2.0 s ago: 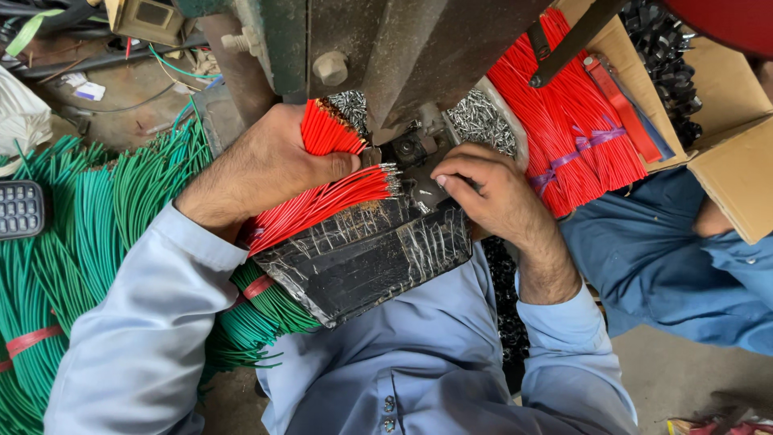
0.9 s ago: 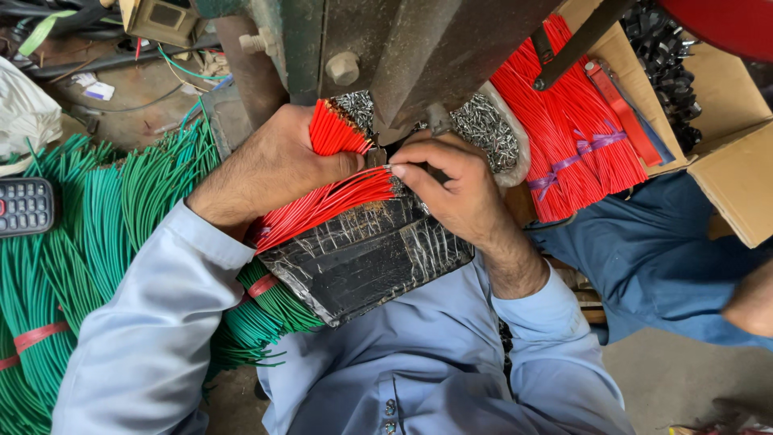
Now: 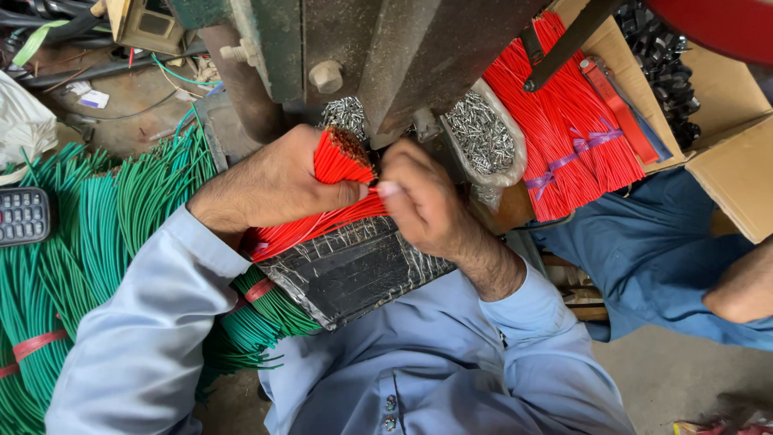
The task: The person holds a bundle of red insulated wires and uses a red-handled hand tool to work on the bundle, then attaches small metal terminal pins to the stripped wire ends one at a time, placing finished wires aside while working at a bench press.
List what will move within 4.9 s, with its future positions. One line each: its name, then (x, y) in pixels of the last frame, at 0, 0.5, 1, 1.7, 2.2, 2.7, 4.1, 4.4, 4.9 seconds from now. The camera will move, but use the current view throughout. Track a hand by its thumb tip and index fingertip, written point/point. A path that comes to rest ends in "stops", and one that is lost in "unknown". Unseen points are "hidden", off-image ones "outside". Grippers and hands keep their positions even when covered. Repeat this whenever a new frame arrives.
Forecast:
bundle of red insulated wires: (339, 162) (328, 154) (376, 278) (368, 261) (324, 143) (322, 138) stops
left hand: (358, 192)/(355, 185) (356, 189)/(361, 178) (370, 297)/(374, 274) (369, 285)/(375, 261) (354, 175)/(353, 167) (344, 167)/(351, 161) (348, 171)/(350, 164) (345, 165)/(350, 160) (343, 164)/(348, 158)
right hand: (404, 175)/(405, 179) (428, 145)/(431, 134) (411, 196)/(407, 186) (411, 203)/(404, 193) (398, 156)/(399, 152) (383, 155)/(385, 154) (404, 155)/(399, 151) (388, 152)/(390, 155) (382, 152)/(386, 157)

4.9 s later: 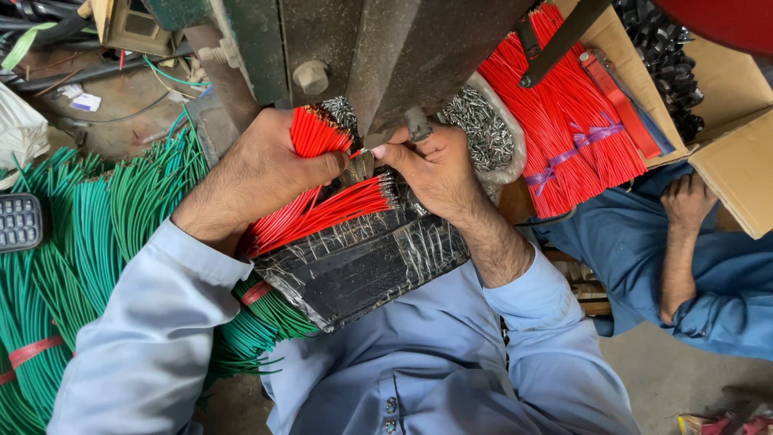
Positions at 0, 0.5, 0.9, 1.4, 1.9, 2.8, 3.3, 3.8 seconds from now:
small metal terminal pin: hidden hidden (417, 206) (394, 177) (371, 149) hidden hidden hidden
small metal terminal pin: hidden hidden hidden hidden hidden (418, 204) (372, 149) (370, 149)
left hand: (339, 163)/(344, 157) (341, 160)/(343, 156) (347, 167)/(348, 163) (351, 173)/(353, 166) (344, 163)/(347, 158) (353, 173)/(355, 162) (343, 163)/(347, 158) (344, 161)/(348, 155)
right hand: (379, 150)/(383, 155) (380, 151)/(380, 150) (425, 207)/(420, 191) (419, 166)/(417, 159) (385, 151)/(389, 151) (422, 209)/(419, 196) (401, 152)/(394, 145) (384, 150)/(389, 151)

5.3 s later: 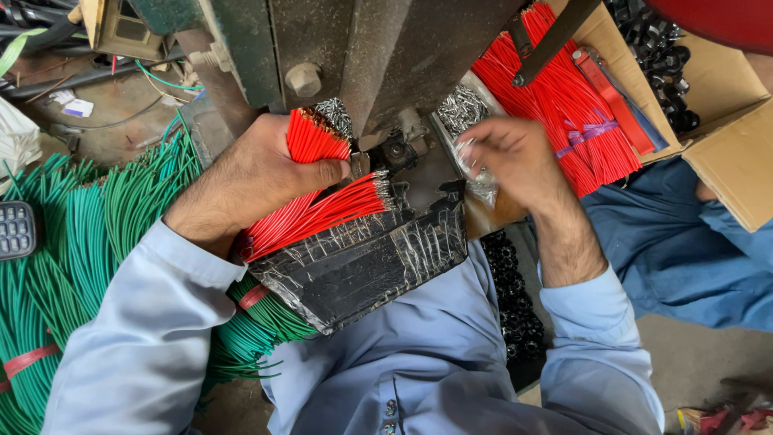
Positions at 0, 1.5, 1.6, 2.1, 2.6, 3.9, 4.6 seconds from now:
right hand: (461, 152)/(454, 142) (377, 153)/(377, 152) (377, 153)/(378, 152) (397, 170)/(390, 161) (439, 179)/(438, 171) (439, 167)/(436, 161) (416, 149)/(407, 142)

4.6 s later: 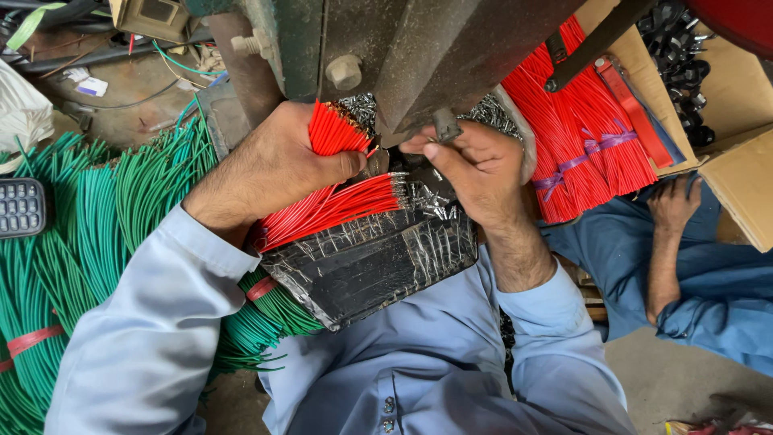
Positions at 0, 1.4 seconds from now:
right hand: (431, 148)/(423, 140) (442, 177)/(445, 169)

